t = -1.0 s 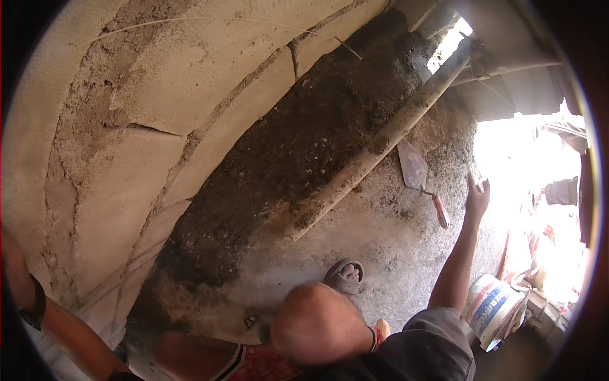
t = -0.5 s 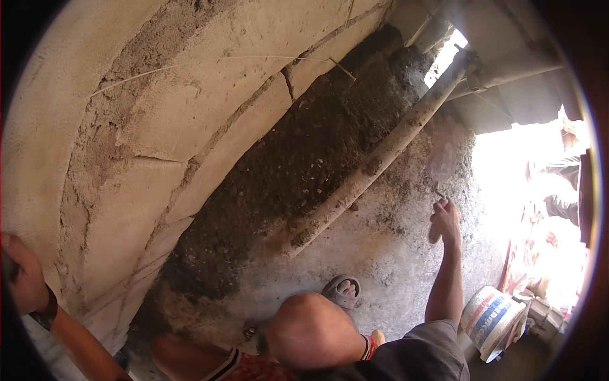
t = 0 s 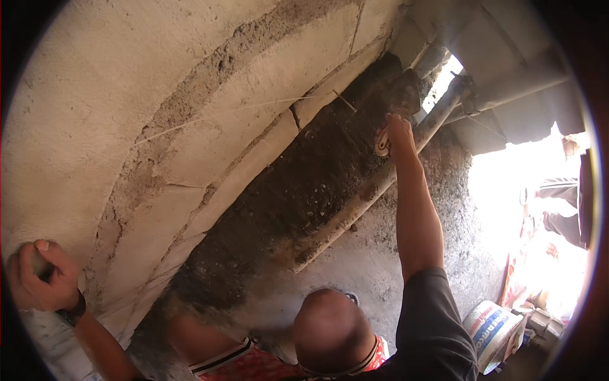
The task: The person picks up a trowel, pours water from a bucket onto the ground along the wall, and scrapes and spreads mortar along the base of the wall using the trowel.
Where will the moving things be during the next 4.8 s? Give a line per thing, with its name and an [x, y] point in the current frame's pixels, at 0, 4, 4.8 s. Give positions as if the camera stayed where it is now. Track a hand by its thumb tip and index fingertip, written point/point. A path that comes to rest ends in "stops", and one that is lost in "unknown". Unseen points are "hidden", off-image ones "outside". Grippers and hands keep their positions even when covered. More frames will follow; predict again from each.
metal trowel with red and white handle: [403, 99] [383, 185] [359, 175]
left hand: [30, 239]/[23, 244] [47, 291]/[32, 302] [50, 307]/[32, 302]
right hand: [392, 114]/[386, 116] [391, 200]/[392, 211] [303, 191]/[315, 189]

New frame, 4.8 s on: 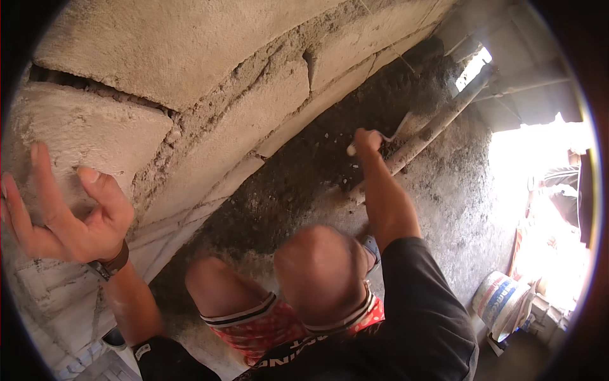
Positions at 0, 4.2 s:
metal trowel with red and white handle: [405, 129] [357, 139]
right hand: [357, 134]/[367, 136] [326, 172]/[331, 163]

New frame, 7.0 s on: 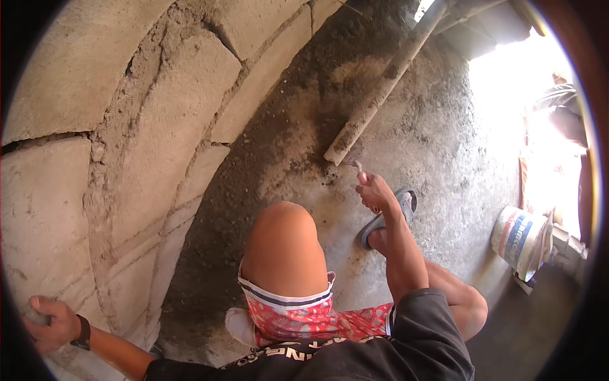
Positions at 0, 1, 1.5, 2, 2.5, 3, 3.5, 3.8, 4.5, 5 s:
metal trowel with red and white handle: [353, 154] [338, 125] [282, 159] [315, 184] [351, 100] [360, 78] [303, 93] [255, 178] [363, 39] [352, 50]
right hand: [367, 185]/[371, 188] [306, 150]/[317, 150] [284, 206]/[290, 200] [289, 224]/[295, 225] [320, 109]/[330, 116] [333, 97]/[338, 99] [317, 135]/[319, 120] [287, 216]/[291, 213] [353, 68]/[356, 69] [350, 82]/[351, 75]

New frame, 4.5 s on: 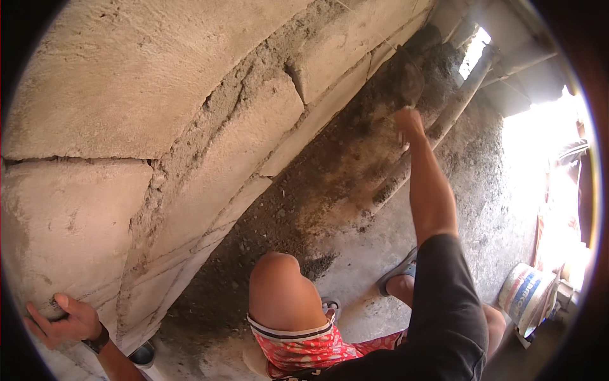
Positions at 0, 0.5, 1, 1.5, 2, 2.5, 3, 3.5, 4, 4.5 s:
metal trowel with red and white handle: [411, 90] [399, 98] [361, 127] [356, 154] [412, 145] [491, 138] [473, 99] [456, 79] [462, 93] [472, 118]
right hand: [398, 117]/[400, 118] [393, 130]/[394, 123] [367, 157]/[373, 145] [342, 198]/[356, 185] [310, 276]/[313, 265] [515, 174]/[512, 179] [474, 116]/[473, 121] [465, 106]/[465, 113] [469, 125]/[466, 126] [477, 146]/[477, 150]

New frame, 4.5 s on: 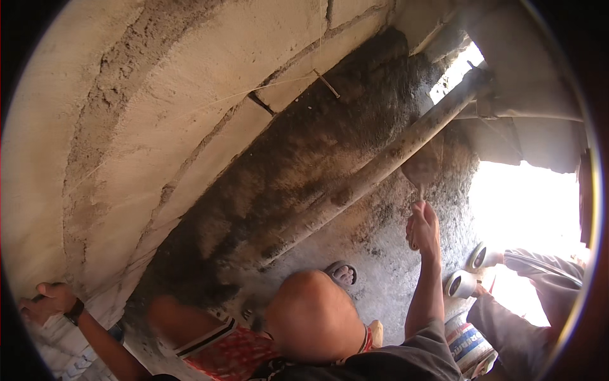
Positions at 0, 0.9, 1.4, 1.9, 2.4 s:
metal trowel with red and white handle: [422, 169] [355, 148] [392, 101] [325, 134] [384, 130]
right hand: [415, 209]/[414, 212] [315, 155]/[321, 155] [367, 108]/[365, 109] [297, 170]/[305, 162] [353, 148]/[349, 150]

